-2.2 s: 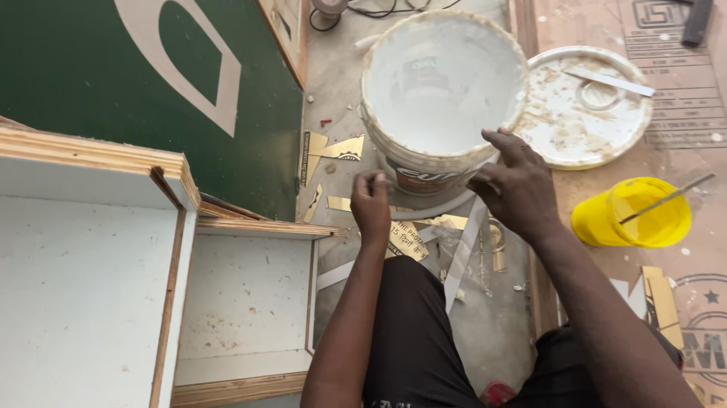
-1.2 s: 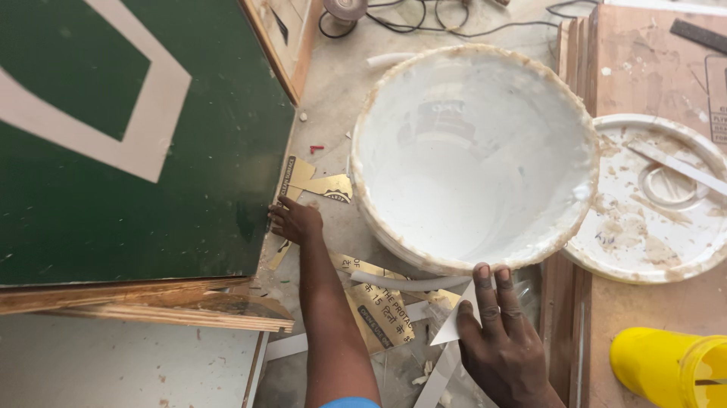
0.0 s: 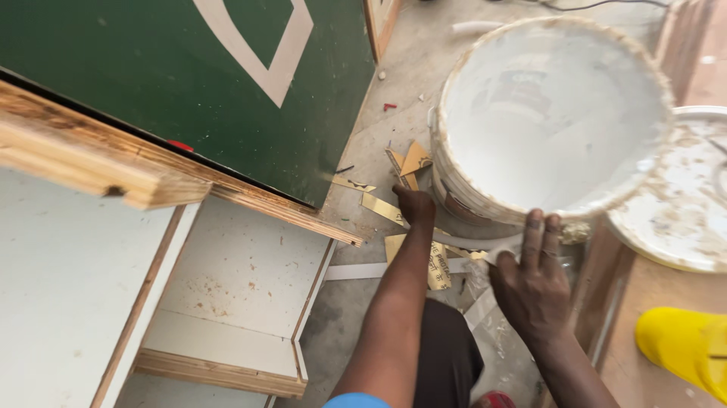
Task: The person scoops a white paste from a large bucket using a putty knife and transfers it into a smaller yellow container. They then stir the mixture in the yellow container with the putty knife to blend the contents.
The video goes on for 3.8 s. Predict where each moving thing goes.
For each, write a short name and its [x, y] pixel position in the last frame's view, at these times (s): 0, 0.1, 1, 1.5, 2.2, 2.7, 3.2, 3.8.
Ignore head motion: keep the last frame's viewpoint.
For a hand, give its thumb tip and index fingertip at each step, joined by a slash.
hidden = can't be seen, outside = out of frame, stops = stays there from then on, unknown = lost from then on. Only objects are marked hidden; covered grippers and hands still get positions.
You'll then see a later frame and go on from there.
tapered grey and gold laminate scraper: [401, 169] [404, 167] [428, 196] [407, 208] [393, 227] [393, 270] [512, 256] [461, 272]
gold laminate wedge with round logo: [415, 160] [422, 159] [425, 179] [427, 192] stops
white and gold triangular laminate scrap: [491, 257] [484, 273] [479, 336] stops
left hand: [416, 190]/[398, 185] [413, 184]/[401, 181] [367, 205]/[388, 213] [369, 240]/[370, 238] [308, 189]/[316, 183] [252, 204]/[311, 178] [247, 246]/[305, 201] [352, 233]/[458, 232]
right hand: [496, 257]/[521, 269] [474, 271]/[516, 268] [440, 179]/[440, 164] [469, 185]/[433, 186] [426, 249]/[428, 244] [435, 285]/[427, 271] [520, 281]/[523, 268] [499, 265]/[489, 251]

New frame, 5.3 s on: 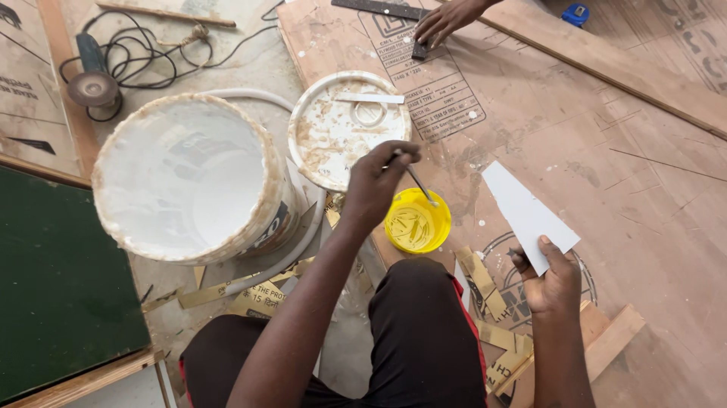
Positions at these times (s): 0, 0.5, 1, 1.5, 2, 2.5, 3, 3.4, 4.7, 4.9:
tapered grey and gold laminate scraper: [529, 215] [541, 223] [532, 228] [467, 161] [179, 130] [212, 167] [237, 188] [260, 209] [142, 62] [131, 103]
small yellow plastic container: [417, 221] [417, 221] [417, 221] [410, 214] [182, 239] [52, 296] [65, 291] [84, 286] [103, 168] [98, 164]
thin metal stirring rod: [417, 180] [347, 162] [339, 155] [328, 163] stops
left hand: [408, 156]/[417, 146] [311, 196]/[308, 191] [318, 183]/[304, 186] [379, 212]/[372, 207] [248, 297]/[114, 262] [137, 297]/[6, 302] [130, 297]/[11, 305] [135, 291]/[21, 298] [167, 201]/[65, 154] [161, 201]/[67, 152]
right hand: [543, 239]/[538, 232] [554, 248]/[549, 238] [546, 251]/[540, 241] [489, 174]/[488, 156] [208, 165]/[207, 138] [219, 158]/[220, 145] [241, 175]/[230, 180] [263, 202]/[255, 206] [151, 36]/[141, 25] [155, 84]/[131, 76]

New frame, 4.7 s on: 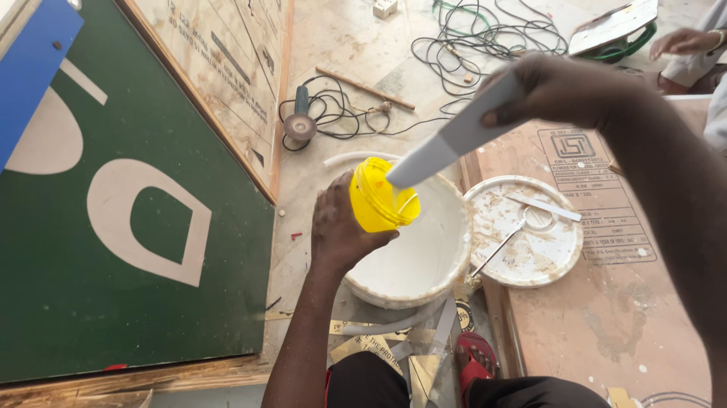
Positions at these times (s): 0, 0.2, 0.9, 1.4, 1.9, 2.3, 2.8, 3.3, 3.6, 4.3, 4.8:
tapered grey and gold laminate scraper: [460, 133] [441, 160] [451, 185] [464, 158] [438, 181] [473, 178] [400, 184] [418, 209] [414, 213] [405, 219] [471, 165]
small yellow plastic container: [383, 196] [389, 194] [361, 194] [360, 202] [353, 205] [355, 209] [342, 186] [307, 186] [298, 210] [312, 206] [352, 202]
left hand: [395, 236]/[349, 170] [403, 238]/[354, 170] [378, 233]/[325, 175] [376, 245]/[318, 186] [376, 240]/[303, 191] [373, 247]/[304, 195] [365, 230]/[305, 176] [338, 229]/[260, 180] [329, 251]/[242, 205] [331, 244]/[262, 189] [358, 242]/[324, 176]
right hand: [491, 122]/[476, 108] [473, 156]/[457, 143] [487, 198]/[467, 188] [504, 166]/[494, 152] [463, 170]/[464, 166] [504, 165]/[503, 161] [433, 208]/[418, 199] [436, 204]/[430, 194] [404, 211]/[396, 214] [410, 210]/[405, 204] [502, 145]/[493, 147]

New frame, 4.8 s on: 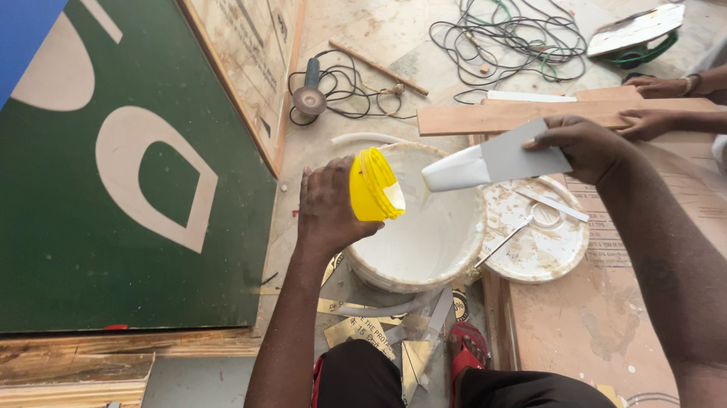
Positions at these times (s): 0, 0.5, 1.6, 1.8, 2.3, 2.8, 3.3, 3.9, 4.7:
tapered grey and gold laminate scraper: [498, 159] [461, 160] [522, 143] [487, 150] [495, 176] [543, 147] [465, 168] [479, 164] hidden
small yellow plastic container: [375, 186] [404, 174] [387, 165] [397, 168] [392, 169] [390, 165] [381, 168] [391, 168] [336, 200]
left hand: [378, 228]/[351, 156] [413, 217]/[371, 145] [400, 210]/[352, 142] [409, 215]/[359, 143] [408, 212]/[353, 147] [407, 212]/[351, 144] [401, 201]/[345, 145] [408, 217]/[349, 147] [363, 240]/[287, 189]
right hand: [533, 140]/[521, 142] [508, 163]/[495, 151] [575, 156]/[564, 141] [536, 145]/[522, 143] [525, 167]/[520, 165] [598, 153]/[594, 134] [503, 199]/[493, 192] [525, 159]/[512, 161] [379, 218]/[379, 211]

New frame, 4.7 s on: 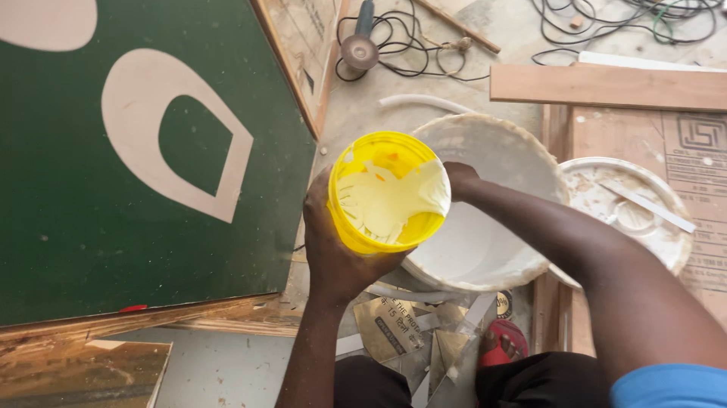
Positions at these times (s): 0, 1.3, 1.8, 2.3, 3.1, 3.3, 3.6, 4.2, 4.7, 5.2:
tapered grey and gold laminate scraper: hidden [629, 119] [541, 151] [573, 166] [545, 165] [562, 167] [604, 170] [525, 156] [571, 190] [657, 170]
small yellow plastic container: [389, 192] [476, 168] [469, 160] [446, 157] [465, 165] [457, 165] [456, 164] [459, 164] [444, 166] [449, 159]
left hand: [415, 242]/[331, 173] [474, 220]/[446, 130] [475, 208]/[433, 118] [455, 197]/[410, 119] [471, 220]/[422, 129] [467, 215]/[416, 129] [463, 215]/[413, 129] [475, 214]/[422, 125] [456, 215]/[400, 126] [456, 221]/[402, 129]
right hand: [421, 197]/[421, 188] [725, 99]/[692, 100] [614, 167]/[605, 158] [638, 199]/[623, 198] [601, 149]/[587, 151] [617, 157]/[607, 155] [665, 157]/[655, 157] [581, 210]/[589, 214] [644, 237]/[645, 233] outside

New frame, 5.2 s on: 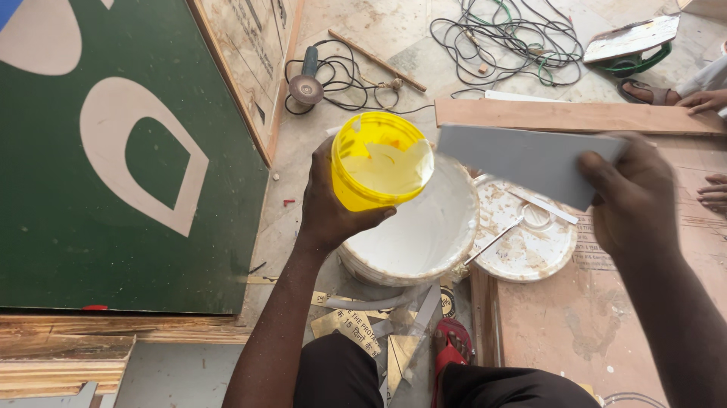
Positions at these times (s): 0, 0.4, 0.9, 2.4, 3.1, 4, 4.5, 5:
tapered grey and gold laminate scraper: [528, 160] [475, 175] [401, 225] [500, 141] [455, 150] [504, 133] [467, 164] [521, 139]
small yellow plastic container: [381, 161] [377, 168] [337, 174] [374, 169] [397, 159] [378, 158] [385, 165] [376, 164]
left hand: [392, 213]/[341, 139] [391, 221]/[335, 143] [362, 223]/[285, 154] [377, 212]/[346, 136] [407, 194]/[364, 130] [389, 198]/[342, 131] [399, 207]/[349, 140] [390, 208]/[338, 142]
right hand: [583, 165]/[585, 162] [505, 164]/[493, 160] [412, 205]/[403, 194] [546, 145]/[554, 140] [501, 155]/[498, 162] [559, 141]/[563, 134] [501, 152]/[496, 144] [573, 135]/[581, 124]

